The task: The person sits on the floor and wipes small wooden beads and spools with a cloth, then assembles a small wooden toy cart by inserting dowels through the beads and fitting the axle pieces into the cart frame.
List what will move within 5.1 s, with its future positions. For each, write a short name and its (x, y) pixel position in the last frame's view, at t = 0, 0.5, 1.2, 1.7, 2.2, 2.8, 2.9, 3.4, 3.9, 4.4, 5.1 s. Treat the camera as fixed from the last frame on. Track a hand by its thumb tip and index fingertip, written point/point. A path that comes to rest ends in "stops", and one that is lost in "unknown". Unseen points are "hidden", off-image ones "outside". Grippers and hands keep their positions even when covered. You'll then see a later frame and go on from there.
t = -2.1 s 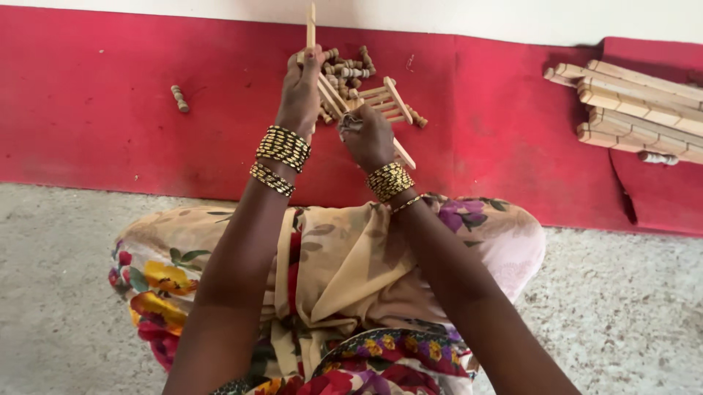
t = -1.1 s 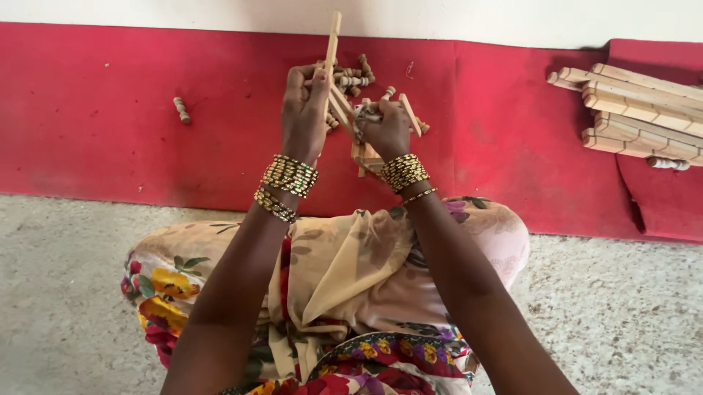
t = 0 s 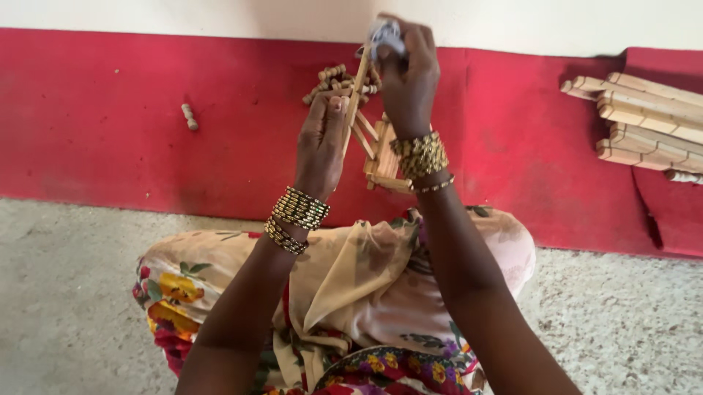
wooden toy cart frame: (371, 140) (378, 121) (379, 123) (357, 131) (356, 127) (354, 130) (352, 126) (347, 130) (345, 127) (335, 130) (337, 127)
small grey-white cloth: (384, 38) (326, 116) (344, 98) (347, 81) (366, 114) (369, 117) (365, 107) (356, 115) (385, 132) (374, 141) (370, 139)
left hand: (334, 106)/(352, 103) (297, 70)/(321, 79) (322, 75)/(333, 76) (327, 72)/(339, 71) (327, 72)/(339, 74) (324, 72)/(337, 73) (323, 72)/(336, 74) (328, 94)/(322, 75) (322, 64)/(313, 56) (321, 110)/(278, 103) (328, 130)/(284, 97)
right hand: (389, 44)/(384, 28) (327, 119)/(327, 103) (337, 108)/(345, 95) (348, 90)/(354, 85) (357, 116)/(368, 112) (357, 117)/(364, 107) (354, 109)/(361, 96) (354, 114)/(360, 107) (377, 142)/(386, 130) (365, 148)/(373, 136) (363, 144)/(365, 138)

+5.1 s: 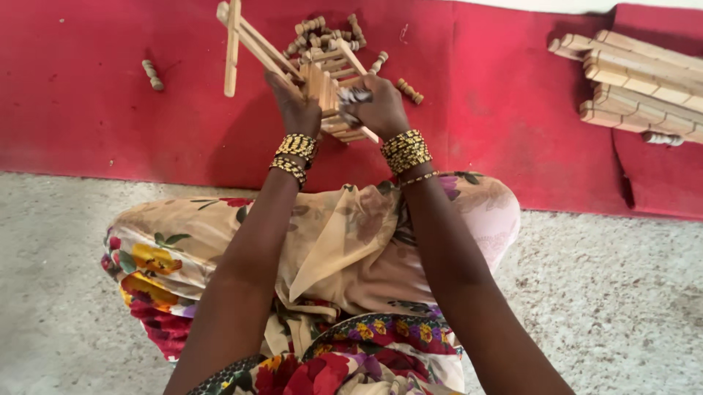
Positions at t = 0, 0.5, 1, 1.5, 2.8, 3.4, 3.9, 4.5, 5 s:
small grey-white cloth: (353, 101) (368, 46) (363, 53) (320, 83) (354, 87) (346, 90) (343, 94) (336, 110) (346, 113)
left hand: (308, 91)/(258, 53) (322, 86)/(286, 49) (314, 90)/(268, 55) (313, 91)/(263, 64) (298, 79)/(262, 63) (304, 82)/(271, 67) (307, 88)/(273, 71) (297, 93)/(264, 78) (296, 92)/(264, 79)
right hand: (345, 106)/(347, 100) (360, 47)/(364, 26) (354, 52)/(365, 44) (327, 82)/(323, 73) (353, 104)/(360, 92) (339, 92)/(340, 75) (342, 93)/(340, 82) (342, 95)/(339, 95) (353, 90)/(353, 95)

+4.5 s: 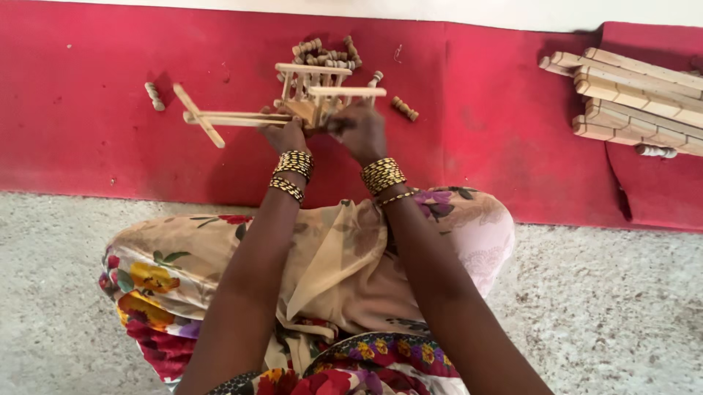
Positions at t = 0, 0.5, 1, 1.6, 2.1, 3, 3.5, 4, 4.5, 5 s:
wooden toy cart frame: (304, 109) (309, 110) (312, 110) (320, 110) (328, 114) (337, 126) (337, 121) (324, 114) (317, 105) (316, 105)
small grey-white cloth: (333, 127) (343, 130) (350, 143) (356, 112) (380, 86) (396, 84) (391, 102) (363, 98) (316, 90) (326, 73)
left hand: (295, 112)/(262, 98) (294, 111)/(263, 99) (301, 105)/(270, 84) (303, 103)/(297, 86) (313, 113)/(304, 91) (329, 122)/(327, 103) (325, 121)/(319, 101) (312, 108)/(295, 85) (312, 99)/(308, 79) (321, 64)/(283, 36)
right hand: (339, 113)/(336, 112) (349, 107)/(350, 112) (345, 138)/(347, 132) (356, 102)/(355, 93) (379, 83)/(381, 71) (404, 79)/(397, 73) (394, 98)/(388, 94) (372, 93)/(372, 83) (322, 107)/(322, 92) (319, 96)/(316, 83)

